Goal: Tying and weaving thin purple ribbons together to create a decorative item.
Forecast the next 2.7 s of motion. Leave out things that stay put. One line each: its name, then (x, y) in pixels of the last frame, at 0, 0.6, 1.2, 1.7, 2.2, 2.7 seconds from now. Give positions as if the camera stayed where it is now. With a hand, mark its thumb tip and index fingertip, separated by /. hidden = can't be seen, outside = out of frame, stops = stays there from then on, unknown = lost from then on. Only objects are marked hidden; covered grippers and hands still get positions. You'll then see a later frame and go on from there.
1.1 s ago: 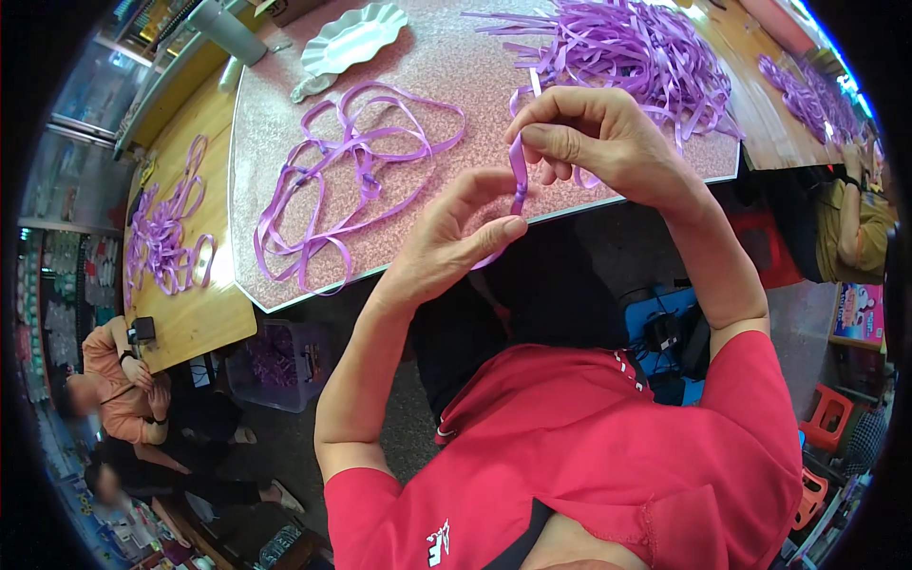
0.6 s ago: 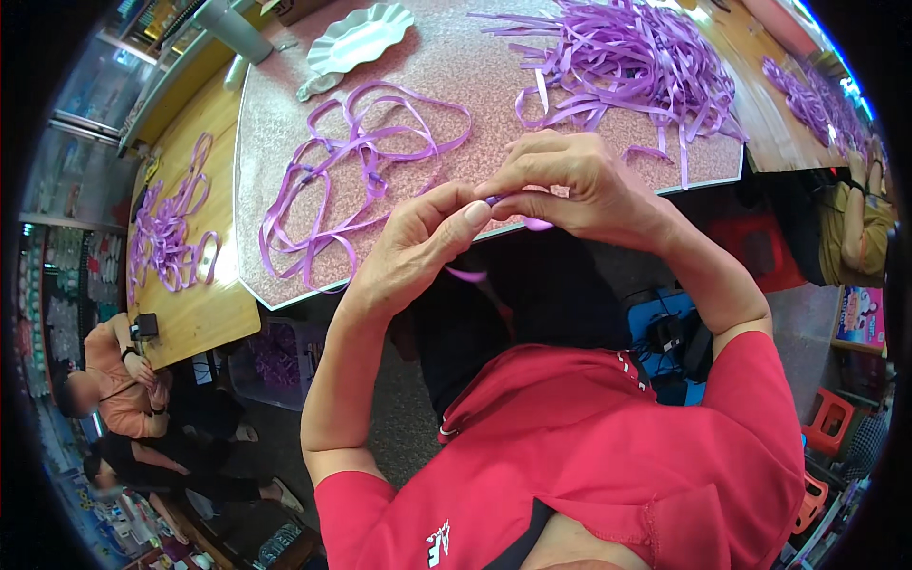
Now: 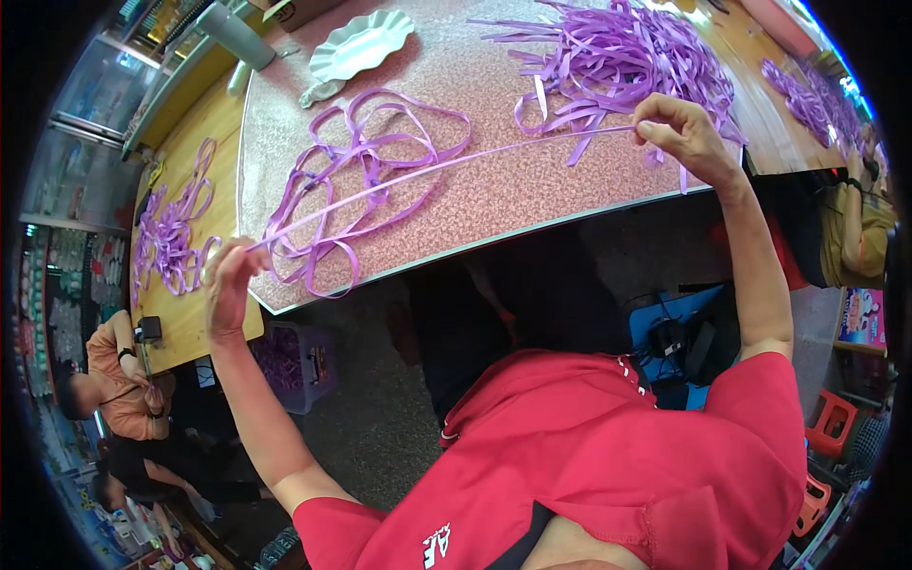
thin purple ribbon with bead: (442, 164) (442, 182) (493, 206) (484, 182) (509, 133) (490, 133)
left hand: (244, 247)/(257, 258) (229, 223)/(235, 231) (513, 214)/(572, 207) (490, 203)/(539, 190) (345, 157)/(370, 132) (254, 192)/(266, 171)
right hand: (641, 129)/(635, 129) (611, 167)/(597, 146) (541, 226)/(535, 200) (532, 227)/(523, 198) (707, 142)/(679, 126) (752, 132)/(739, 120)

